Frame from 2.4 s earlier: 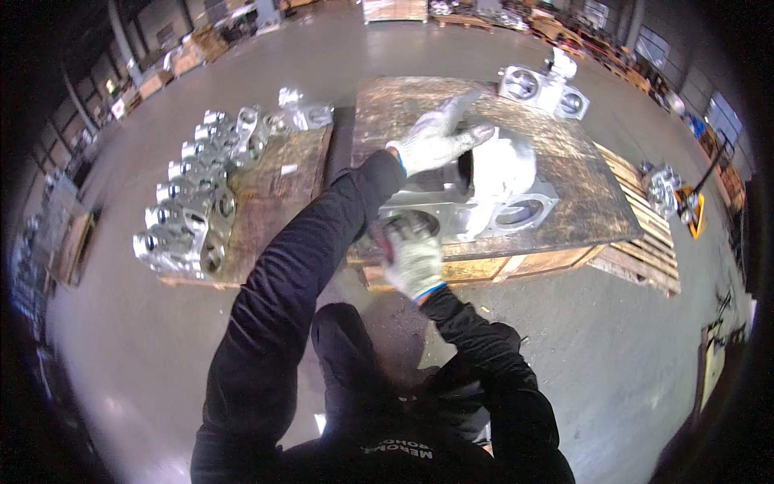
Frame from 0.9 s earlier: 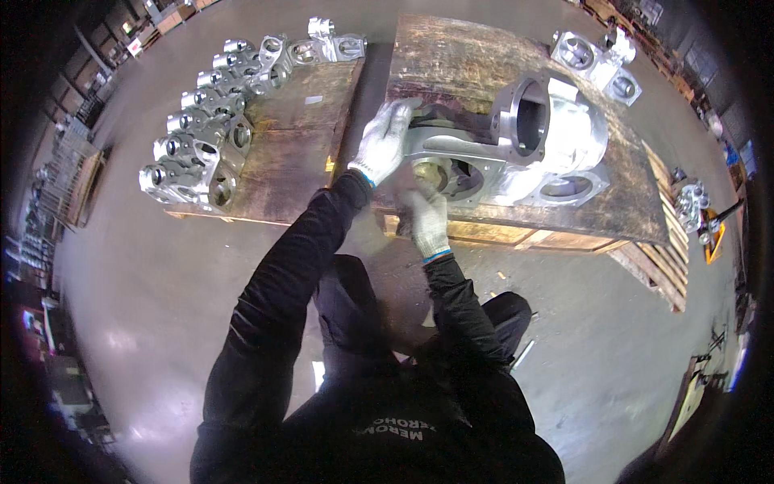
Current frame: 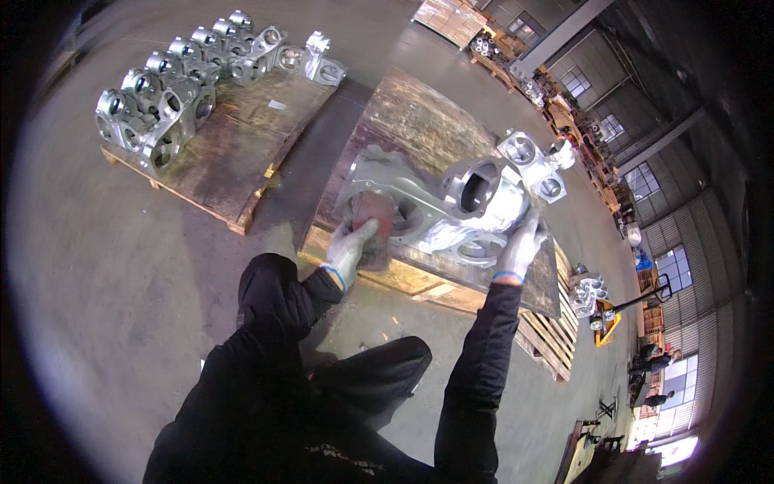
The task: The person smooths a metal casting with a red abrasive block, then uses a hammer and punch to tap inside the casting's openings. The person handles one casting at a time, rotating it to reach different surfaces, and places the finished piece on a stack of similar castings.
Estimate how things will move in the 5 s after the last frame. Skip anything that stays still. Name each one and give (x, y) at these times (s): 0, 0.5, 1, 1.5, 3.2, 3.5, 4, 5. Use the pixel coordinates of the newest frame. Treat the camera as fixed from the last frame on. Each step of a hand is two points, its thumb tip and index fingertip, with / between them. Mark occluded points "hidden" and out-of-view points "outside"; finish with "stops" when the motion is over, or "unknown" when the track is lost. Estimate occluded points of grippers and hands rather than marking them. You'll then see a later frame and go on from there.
silver metal casting with round bores: (435, 212) (443, 217) (440, 219) (440, 215) (460, 241) (458, 231) (455, 232) (432, 210)
red abrasive block: (373, 224) (396, 205) (399, 218) (400, 216) (451, 270) (455, 268) (466, 278) (443, 283)
left hand: (374, 221)/(373, 216) (404, 213)/(400, 201) (394, 228)/(393, 220) (398, 225)/(397, 206) (502, 247)/(498, 238) (495, 234)/(496, 225) (494, 233)/(494, 225) (446, 281)/(442, 279)
right hand: (533, 209)/(526, 212) (533, 205)/(521, 204) (534, 213)/(523, 205) (533, 215)/(528, 206) (449, 278)/(450, 274) (458, 271)/(454, 262) (480, 281)/(478, 265) (494, 307)/(508, 305)

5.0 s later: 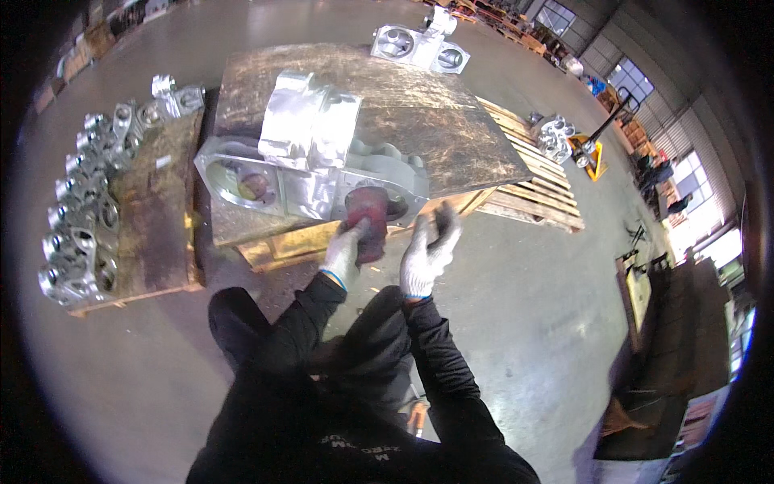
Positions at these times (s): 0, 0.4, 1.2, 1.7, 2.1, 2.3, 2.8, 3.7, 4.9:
silver metal casting with round bores: (310, 160) (306, 162) (307, 163) (307, 163) (306, 159) (307, 160) (312, 165) (327, 164) (285, 157)
red abrasive block: (366, 220) (384, 212) (366, 209) (377, 210) (386, 211) (373, 207) (394, 218) (425, 233) (351, 242)
left hand: (366, 218)/(366, 217) (382, 204)/(386, 205) (360, 196)/(358, 192) (385, 219)/(379, 216) (389, 205)/(393, 203) (369, 198)/(371, 197) (369, 220)/(372, 212) (245, 170)/(238, 139) (258, 46)/(245, 51)
right hand: (426, 217)/(443, 204) (405, 150)/(413, 142) (402, 152)/(411, 148) (405, 151)/(417, 147) (402, 151)/(418, 139) (401, 151)/(419, 142) (410, 147)/(430, 138) (433, 225)/(445, 224) (361, 260)/(343, 242)

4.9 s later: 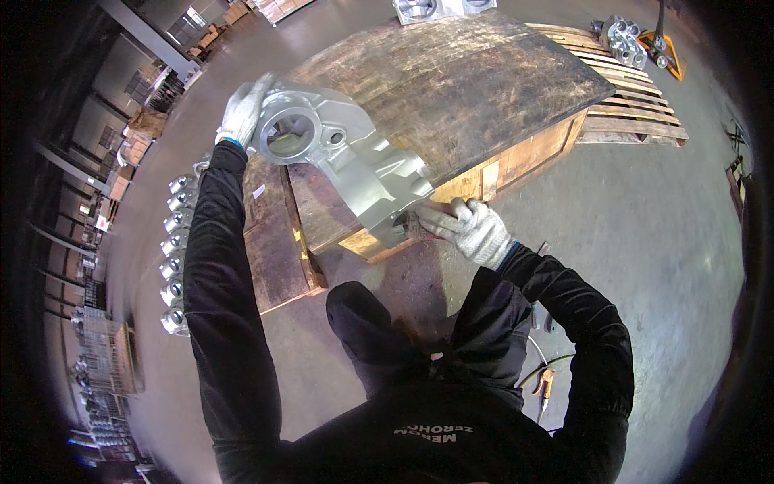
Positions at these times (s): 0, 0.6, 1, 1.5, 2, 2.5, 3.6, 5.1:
silver metal casting with round bores: (345, 155) (347, 154) (351, 153) (353, 151) (355, 155) (350, 156) (350, 154) (334, 172)
red abrasive block: (433, 215) (427, 227) (438, 227) (415, 242) (458, 229) (324, 136) (329, 158) (413, 176)
left hand: (265, 77)/(262, 84) (262, 90)/(266, 81) (271, 90)/(270, 87) (273, 91)/(268, 82) (277, 79)/(267, 93) (280, 76)/(272, 87) (280, 80)/(276, 89) (256, 94)/(262, 91)
right hand: (448, 232)/(424, 218) (436, 248)/(412, 222) (450, 227)/(439, 228) (422, 259)/(403, 236) (468, 245)/(457, 214) (349, 158)/(323, 141) (343, 174)/(328, 147) (421, 187)/(413, 181)

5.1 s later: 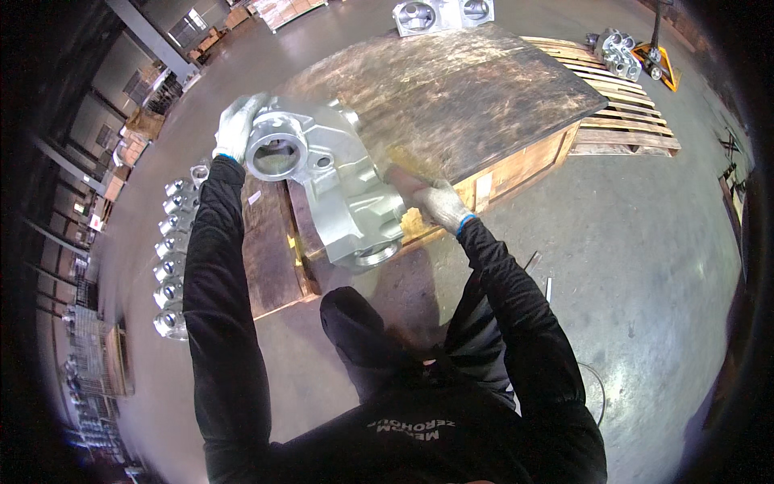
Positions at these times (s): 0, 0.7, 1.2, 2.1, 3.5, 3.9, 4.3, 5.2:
silver metal casting with round bores: (333, 179) (332, 177) (328, 182) (346, 165) (281, 149) (271, 123) (247, 105) (184, 116)
red abrasive block: (409, 185) (418, 137) (359, 117) (388, 92) hidden hidden hidden hidden
left hand: (260, 100)/(265, 98) (256, 116)/(258, 104) (250, 119)/(251, 105) (258, 102)/(264, 105) (297, 122)/(302, 124) (309, 113)/(315, 122) (258, 116)/(264, 124) (213, 137)/(217, 143)
right hand: (417, 195)/(409, 190) (421, 150)/(416, 137) (357, 118)/(353, 107) (378, 101)/(379, 107) (353, 170)/(353, 173) (341, 166)/(344, 176) (358, 147)/(365, 168) (212, 120)/(219, 127)

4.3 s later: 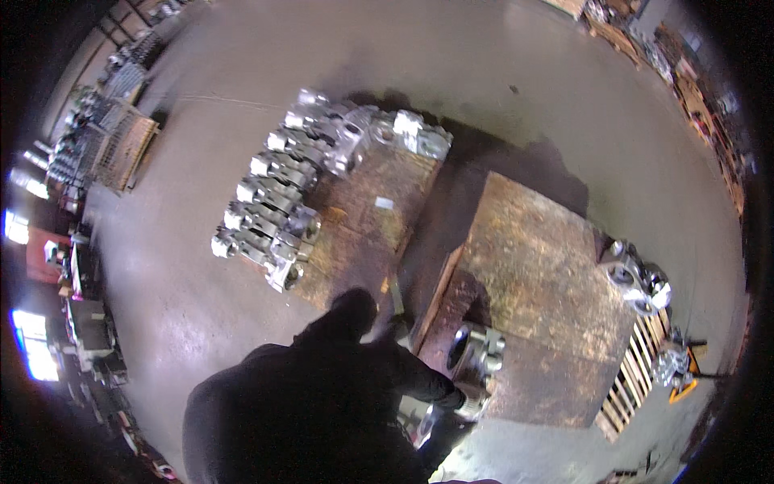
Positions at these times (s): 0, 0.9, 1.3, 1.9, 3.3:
silver metal casting with round bores: (466, 381) (406, 194) (399, 164) (400, 155) (413, 163)
left hand: (465, 314)/(462, 315) (410, 205)/(408, 209) (397, 162)/(395, 168) (395, 156)/(395, 158) (336, 276)/(335, 272)
right hand: (475, 415)/(468, 409) (427, 199)/(424, 204) (414, 166)/(411, 170) (411, 155)/(410, 159) (357, 456)/(352, 453)

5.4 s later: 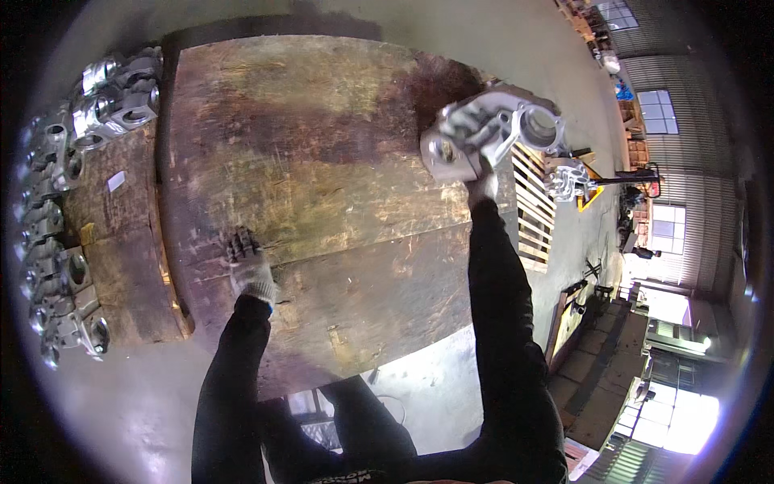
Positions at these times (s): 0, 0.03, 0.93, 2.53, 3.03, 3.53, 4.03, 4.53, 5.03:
silver metal casting with round bores: (490, 131) (490, 137) (314, 357) hidden hidden (333, 378) (346, 399) (352, 394) (342, 392)
hammer: (355, 344) (355, 344) (355, 344) (355, 344) (355, 344) (359, 344) (362, 357) (414, 409) (367, 426)
long flat steel punch: (372, 339) (372, 339) (372, 339) (372, 339) (372, 339) (374, 334) (371, 345) (415, 394) (362, 421)
left hand: (255, 252)/(246, 230) (256, 247)/(246, 226) (260, 374)/(222, 355) unknown
right hand: (479, 151)/(474, 146) (481, 165)/(477, 158) (284, 411)/(280, 400) (349, 378)/(349, 375) (352, 366)/(359, 366) (347, 339)/(356, 344) (359, 348)/(360, 346) (403, 405)/(407, 399) (354, 433)/(359, 423)

